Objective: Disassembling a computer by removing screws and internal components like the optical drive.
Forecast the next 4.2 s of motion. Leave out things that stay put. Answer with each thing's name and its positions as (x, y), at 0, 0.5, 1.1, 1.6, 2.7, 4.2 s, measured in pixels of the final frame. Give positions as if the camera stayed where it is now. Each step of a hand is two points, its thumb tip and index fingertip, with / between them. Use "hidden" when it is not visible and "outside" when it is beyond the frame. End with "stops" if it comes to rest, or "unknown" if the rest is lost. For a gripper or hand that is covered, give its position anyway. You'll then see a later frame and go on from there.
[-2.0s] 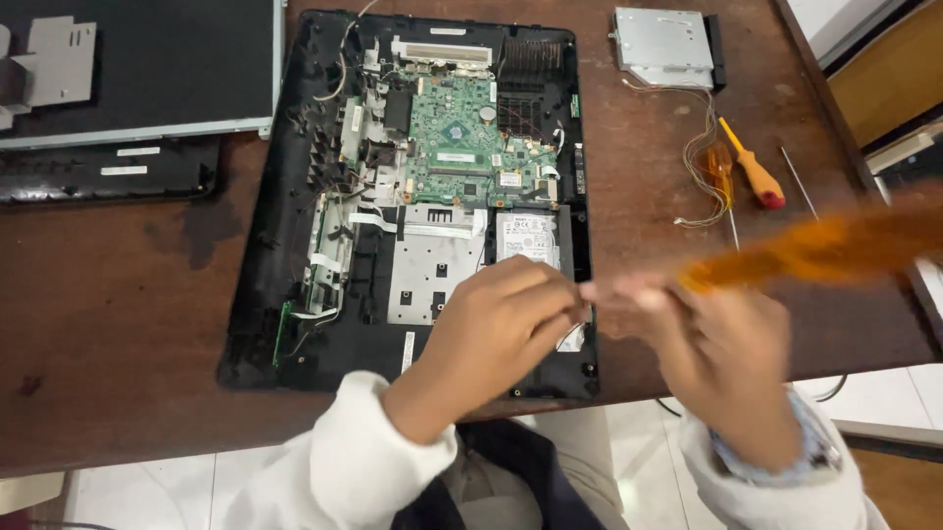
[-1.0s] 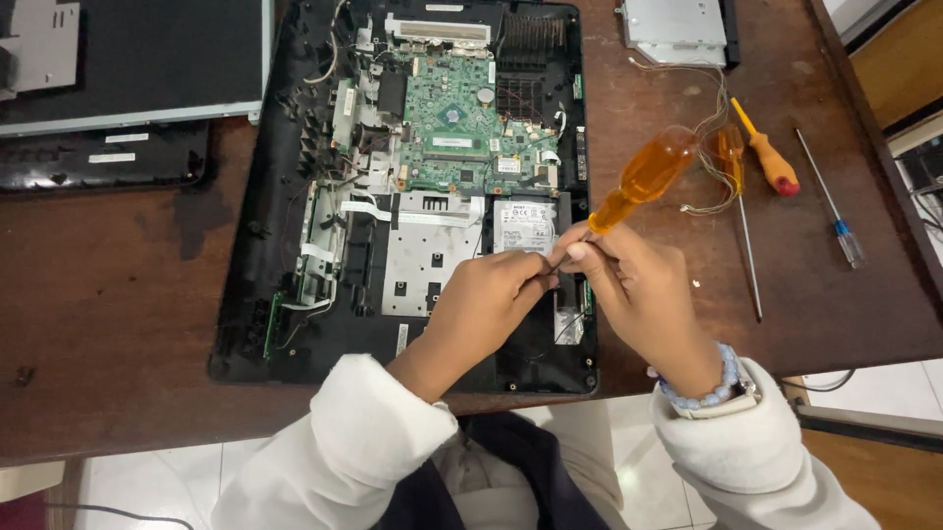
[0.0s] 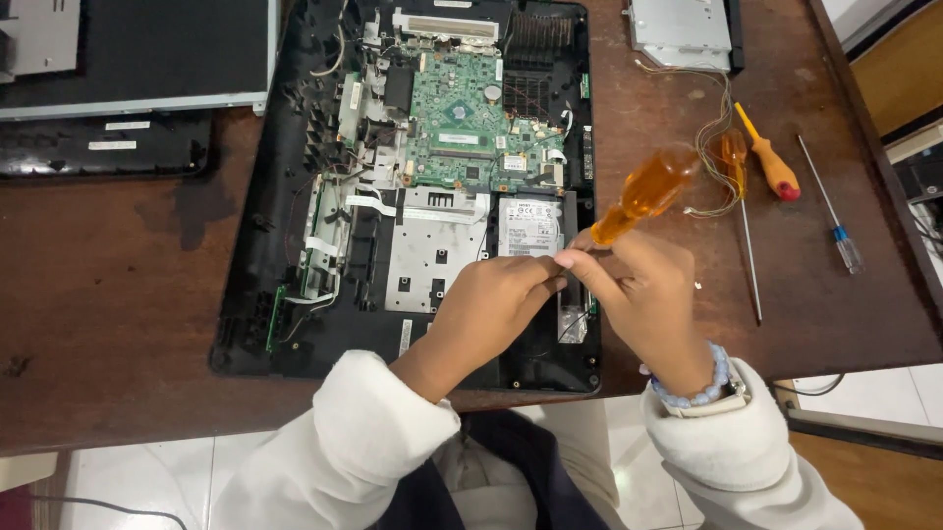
long screwdriver with translucent orange handle: (610, 228) (616, 240) (617, 237) (595, 220) (378, 208) (384, 469)
left hand: (551, 281)/(562, 277) (546, 279)/(562, 270) (552, 282)/(567, 273) (548, 273)/(553, 281) (451, 270)/(461, 290) (446, 427)/(454, 428)
right hand: (558, 251)/(574, 250) (560, 260)/(575, 255) (561, 259)/(575, 254) (595, 252)/(591, 237) (533, 284)/(544, 288) (550, 372)/(526, 403)

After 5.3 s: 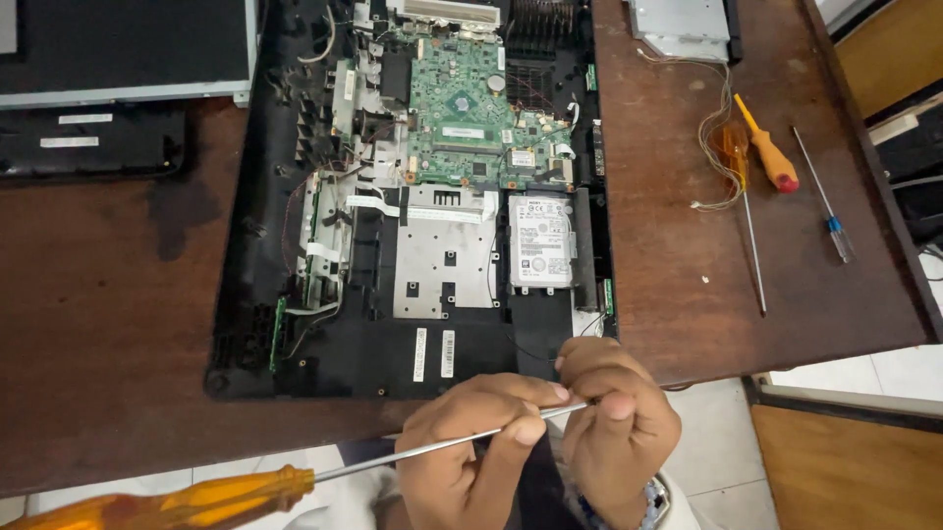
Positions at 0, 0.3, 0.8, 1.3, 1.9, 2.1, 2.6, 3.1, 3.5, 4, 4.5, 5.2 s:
long screwdriver with translucent orange handle: (295, 483) (300, 473) (664, 179) (650, 153) (663, 165) (658, 173) (643, 167) (629, 180) (645, 184) hidden (866, 135) (796, 171)
yellow screwdriver with red cap: (766, 147) (766, 147) (766, 147) (766, 147) (766, 147) (766, 147) (766, 147) (766, 147) (766, 147) (766, 147) (766, 147) (797, 123)
left hand: (535, 412)/(535, 419) (529, 405)/(535, 412) (562, 262)/(554, 259) (557, 257)/(556, 247) (561, 267)/(561, 254) (562, 273)/(556, 264) (555, 283)/(547, 291) (558, 290)/(544, 292) (556, 291)/(551, 283) (550, 283)/(554, 266) (512, 303)/(525, 296) (513, 198)/(495, 253)
right hand: (623, 400)/(574, 404) (646, 395)/(566, 396) (617, 273)/(618, 225) (593, 279)/(590, 232) (593, 278)/(591, 240) (601, 268)/(602, 228) (566, 256)/(561, 229) (579, 242)/(563, 245) (586, 246)/(571, 248) (694, 230)/(663, 249) (669, 230)/(701, 176) (803, 147)/(809, 138)

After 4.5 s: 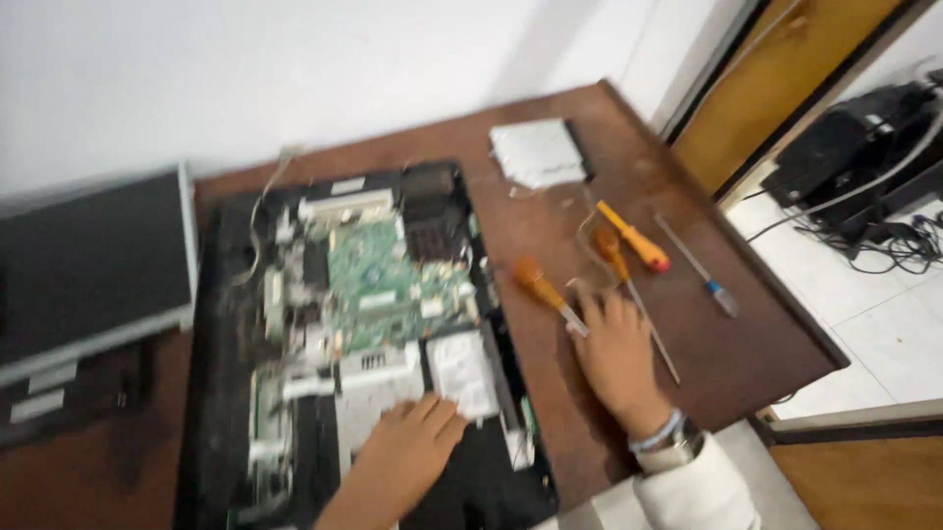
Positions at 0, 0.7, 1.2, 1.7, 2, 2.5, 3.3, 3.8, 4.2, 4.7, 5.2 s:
long screwdriver with translucent orange handle: (567, 312) (547, 338) stops
yellow screwdriver with red cap: (635, 240) (638, 222) (461, 323) (462, 358) (474, 356) (480, 326) (522, 347) (523, 337) (468, 376) stops
left hand: (447, 440)/(458, 430) (394, 370)/(393, 418) (300, 311)/(320, 331) (340, 317)/(356, 344) (350, 321)/(365, 343) (354, 325)/(370, 345) (409, 344)/(424, 360) (401, 339)/(417, 322) (428, 381)/(429, 358) (438, 388)/(443, 357) (435, 386)/(442, 360)
right hand: (571, 331)/(578, 282) (650, 239)/(653, 231) (471, 325)/(476, 312) (473, 354)/(477, 345) (490, 349)/(492, 344) (488, 336)/(504, 313) (484, 355)/(483, 342) (486, 337)/(487, 332) (431, 390)/(483, 389) (468, 390)/(492, 388) (465, 390)/(495, 386)

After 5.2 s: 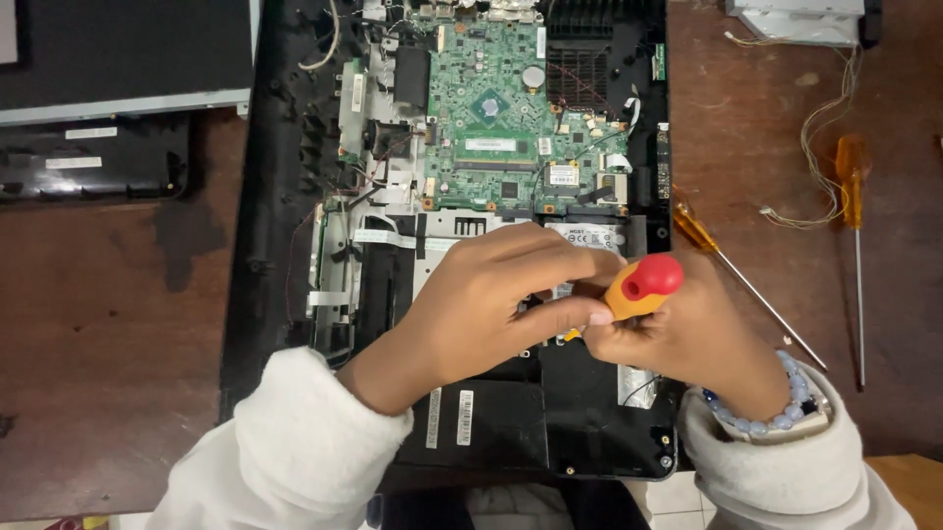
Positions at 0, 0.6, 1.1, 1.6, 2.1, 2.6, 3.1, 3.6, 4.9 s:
yellow screwdriver with red cap: (626, 296) (628, 296) (627, 297) (622, 297) (621, 308) (614, 311) (624, 343) (594, 397) (633, 479)
left hand: (602, 313)/(617, 275) (605, 314)/(615, 281) (606, 314)/(615, 281) (627, 326)/(635, 279) (642, 359)/(657, 290) (636, 359)/(667, 282) (664, 399)/(646, 357) (640, 426)/(589, 382) (641, 423)/(619, 439)
right hand: (600, 307)/(653, 319) (603, 310)/(655, 323) (597, 309)/(652, 322) (575, 325)/(606, 311) (594, 329)/(603, 339) (589, 332)/(611, 336) (585, 338)/(591, 338) (566, 362)/(581, 357) (594, 345)/(582, 219)

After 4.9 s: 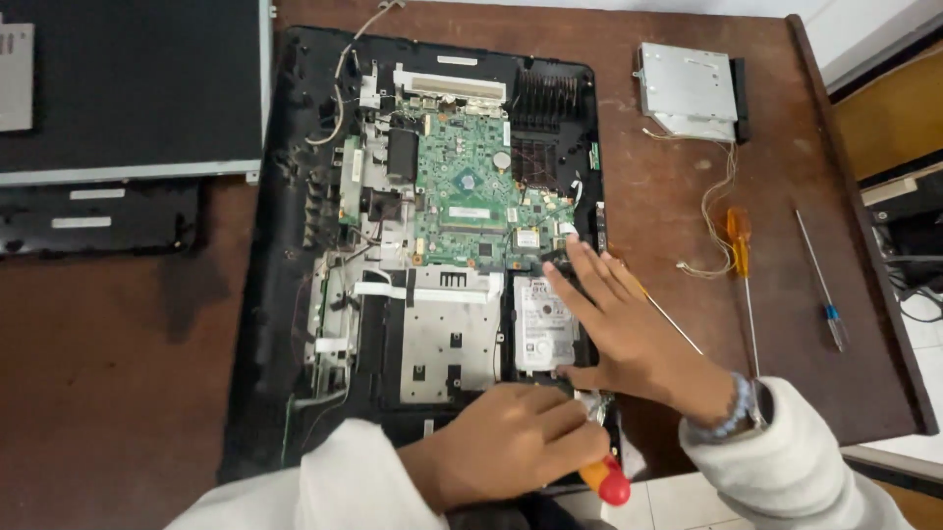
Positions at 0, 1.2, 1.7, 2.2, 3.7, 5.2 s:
yellow screwdriver with red cap: (595, 471) (603, 388) (588, 376) (584, 375) (588, 373) (611, 382)
left hand: (598, 427)/(583, 440) (605, 380)/(592, 364) (605, 390)/(586, 347) (605, 386)/(594, 348) (604, 410)/(619, 335) (598, 382)/(618, 357)
right hand: (556, 371)/(545, 268) (617, 338)/(610, 297) (637, 365)/(616, 355) (626, 394)/(592, 352) (575, 357)/(675, 370) (630, 387)/(612, 337)

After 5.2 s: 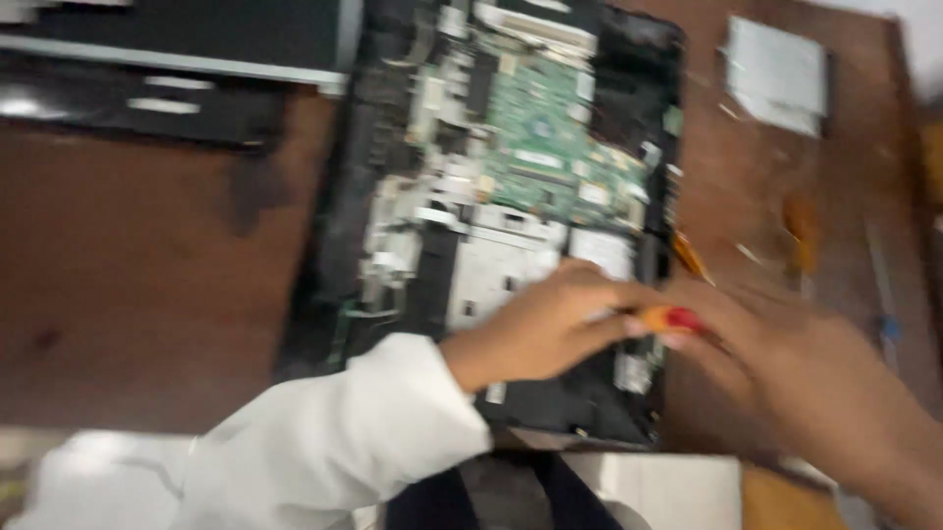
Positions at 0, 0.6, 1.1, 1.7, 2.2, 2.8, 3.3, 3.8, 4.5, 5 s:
long screwdriver with translucent orange handle: (694, 262) (694, 262) (694, 262) (694, 262) (694, 262) (694, 262) (737, 200) (821, 488) (834, 512) (853, 514)
yellow screwdriver with red cap: (659, 319) hidden hidden (741, 333) (839, 428) (779, 244) (780, 253) stops
left hand: (639, 326)/(661, 306) (89, 308)/(71, 298) (166, 259)/(157, 248) (313, 335)/(344, 351) (593, 352)/(596, 395) (560, 346)/(563, 388) (566, 349)/(569, 388) (598, 367)/(608, 392) (590, 360)/(598, 388) (622, 384)/(632, 403)

